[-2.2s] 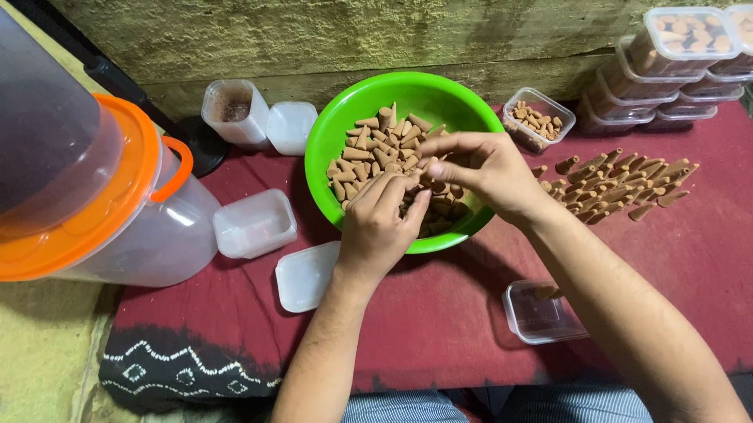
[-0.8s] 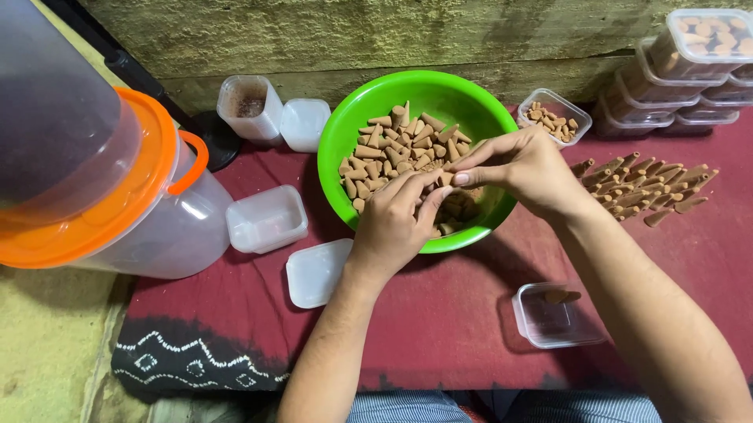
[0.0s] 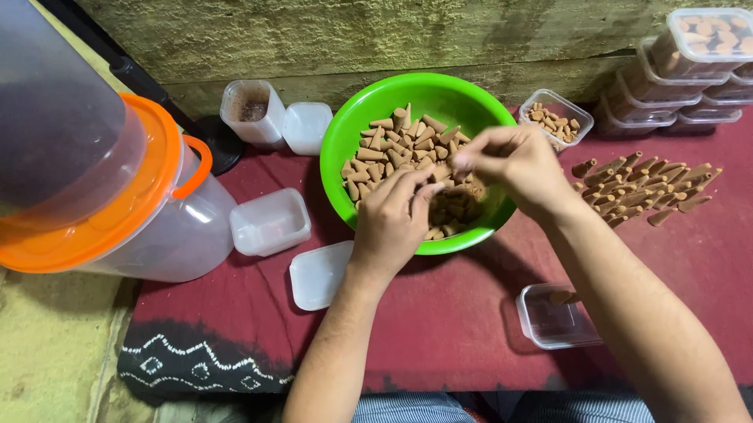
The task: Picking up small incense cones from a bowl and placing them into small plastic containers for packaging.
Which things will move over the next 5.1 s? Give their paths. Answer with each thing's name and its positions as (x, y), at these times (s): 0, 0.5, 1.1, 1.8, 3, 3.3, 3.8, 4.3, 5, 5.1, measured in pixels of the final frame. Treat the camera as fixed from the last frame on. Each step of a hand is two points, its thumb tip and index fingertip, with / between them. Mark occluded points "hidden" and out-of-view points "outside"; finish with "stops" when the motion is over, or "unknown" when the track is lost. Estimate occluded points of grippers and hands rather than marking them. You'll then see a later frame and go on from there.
brown incense cone: (440, 173) (419, 155) (430, 167) (431, 176) (471, 175) (540, 209) hidden hidden (543, 297) (543, 297)
left hand: (432, 183)/(433, 171) (419, 168)/(407, 154) (435, 180)/(435, 182) (415, 179)/(431, 201) (410, 172)/(425, 174) (422, 173)/(423, 172) (496, 236)/(493, 226) (516, 251)/(517, 241) (526, 266)/(527, 261) (526, 268)/(526, 264)
right hand: (450, 165)/(455, 160) (459, 154)/(452, 155) (439, 181)/(433, 176) (437, 183)/(433, 186) (479, 182)/(481, 177) (553, 215)/(549, 208) (577, 304)/(570, 310) (566, 303)/(561, 311) (615, 266)/(614, 261) (626, 239)/(622, 230)

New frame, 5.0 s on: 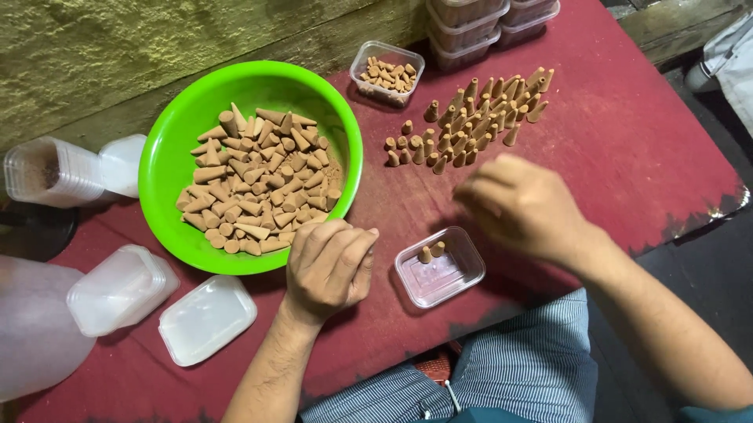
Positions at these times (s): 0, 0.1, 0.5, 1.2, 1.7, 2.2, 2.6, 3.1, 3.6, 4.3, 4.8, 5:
brown incense cone: (440, 165) (440, 165) (433, 158) (364, 151) (285, 133) (293, 116) (284, 119) (292, 105) (299, 92) (302, 122) (289, 130) (289, 147)
left hand: (374, 243)/(377, 236) (378, 243)/(381, 237) (375, 244)/(379, 235) (312, 175)/(311, 165) (133, 137)/outside (202, 119)/outside (239, 64)/(117, 23) (266, 66)/(224, 32) (301, 102)/(291, 89) (306, 91)/(315, 124) (282, 139)/(287, 113) (310, 161)/(299, 127)
right hand: (471, 204)/(468, 199) (476, 173)/(470, 166) (443, 174)/(442, 166) (386, 151)/(377, 141) (314, 132)/(309, 118) (317, 114)/(318, 108) (309, 120)/(313, 111) (317, 101)/(321, 93) (328, 92)/(335, 85) (336, 113)/(322, 122) (313, 134)/(323, 146) (314, 145)/(326, 150)

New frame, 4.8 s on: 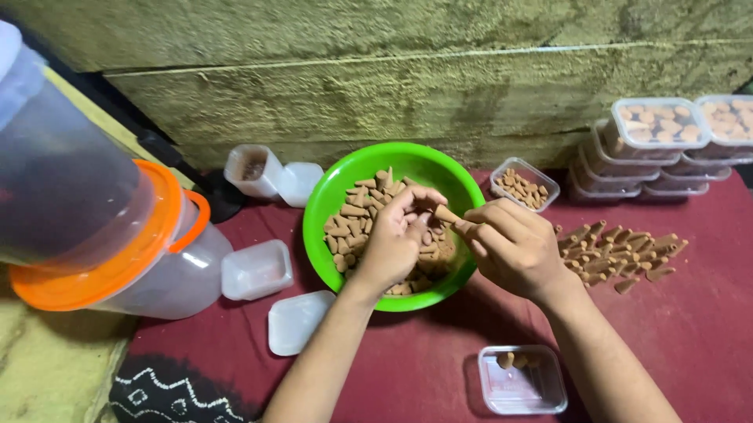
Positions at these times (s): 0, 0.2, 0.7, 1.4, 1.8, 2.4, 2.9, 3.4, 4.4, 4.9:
brown incense cone: (447, 215) (440, 226) (428, 244) (429, 259) (434, 235) (442, 235) (420, 227) (436, 246) (426, 238) (428, 244)
left hand: (429, 214)/(443, 198) (446, 240)/(448, 211) (437, 253)/(430, 246) (424, 251)/(419, 278) (425, 246)/(427, 233) (437, 256)/(435, 238) (418, 232)/(419, 219) (438, 249)/(438, 237) (426, 237)/(425, 240) (425, 233)/(433, 231)
right hand: (469, 227)/(466, 236) (458, 231)/(466, 239) (444, 255)/(439, 240) (431, 267)/(448, 267) (435, 253)/(437, 224) (442, 240)/(447, 237) (430, 232)/(434, 226) (440, 255)/(441, 246) (435, 235)/(425, 228) (422, 252)/(431, 242)

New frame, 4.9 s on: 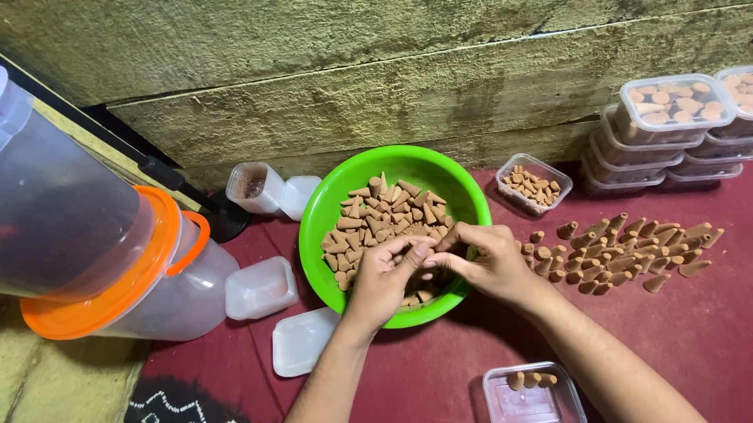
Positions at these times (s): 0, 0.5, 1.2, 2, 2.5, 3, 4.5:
brown incense cone: (428, 251) (408, 242) (404, 228) (398, 238) (403, 231) (405, 224) (431, 253)
left hand: (424, 239)/(434, 237) (406, 235)/(404, 237) (403, 232)/(400, 235) (391, 230)/(396, 241) (388, 229)/(393, 242) (401, 233)/(395, 232) (433, 260)/(425, 242)
right hand: (422, 259)/(431, 249) (427, 271)/(410, 240) (425, 270)/(412, 224) (425, 277)/(407, 234) (419, 279)/(411, 240) (429, 261)/(418, 217) (435, 258)/(423, 251)

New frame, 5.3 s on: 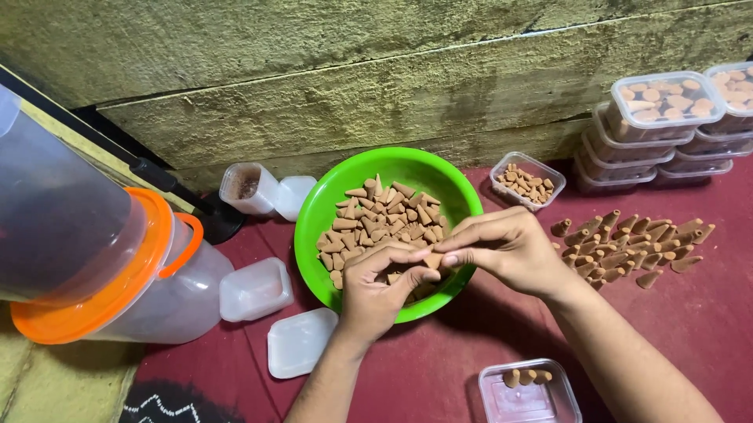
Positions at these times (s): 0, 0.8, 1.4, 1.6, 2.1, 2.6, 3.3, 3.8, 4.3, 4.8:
brown incense cone: (433, 260) (429, 270) (426, 274) (426, 272) (424, 272) (423, 275) (424, 272) (421, 277) (419, 271) (416, 271)
left hand: (436, 265)/(429, 254) (408, 258)/(414, 257) (417, 273)/(419, 291) (396, 269)/(417, 285) (408, 268)/(412, 296) (415, 279)/(418, 298) (409, 269)/(417, 295) (415, 285)/(425, 293) (403, 266)/(426, 288) (395, 269)/(429, 284)
right hand: (441, 257)/(437, 253) (438, 266)/(438, 262) (435, 273)/(434, 268) (438, 269)/(437, 265) (437, 265)/(435, 264) (430, 271)/(430, 270) (436, 266)/(436, 264) (432, 275)/(434, 273) (432, 274)/(429, 268) (435, 288)/(432, 257)

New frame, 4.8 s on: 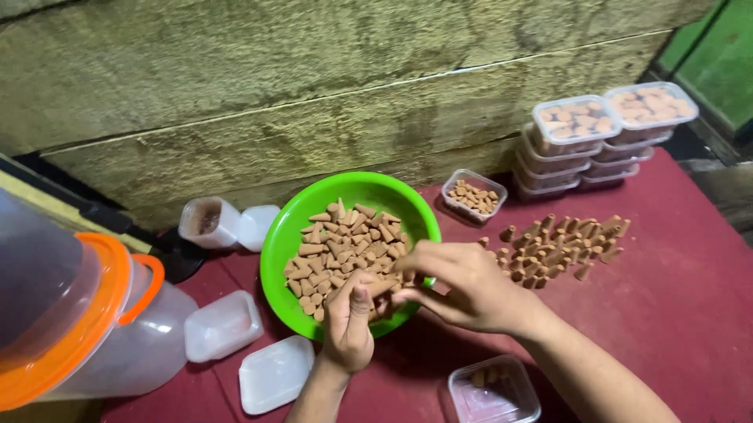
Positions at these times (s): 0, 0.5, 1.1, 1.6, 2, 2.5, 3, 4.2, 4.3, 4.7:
brown incense cone: (381, 287) (411, 299) (484, 380) (477, 381) (472, 381) stops
brown incense cone: hidden hidden (503, 276) (503, 276) (503, 276) (500, 275) (497, 274) (387, 275) (388, 271) (477, 263)
left hand: (361, 287)/(395, 297) (399, 318)/(411, 314) (478, 337)/(454, 347) (446, 336)/(473, 316) (463, 328)/(472, 311) (462, 322)/(468, 314) (446, 328)/(476, 315) (381, 280)/(378, 273) (384, 276)/(381, 269) (428, 304)/(433, 301)
right hand: (399, 300)/(394, 272) (432, 296)/(422, 291) (499, 398)/(491, 384) (470, 392)/(478, 388) (476, 394)/(470, 380) (505, 278)/(501, 250) (505, 275)/(498, 261) (398, 278)/(388, 267) (400, 274)/(392, 262) (483, 277)/(478, 260)

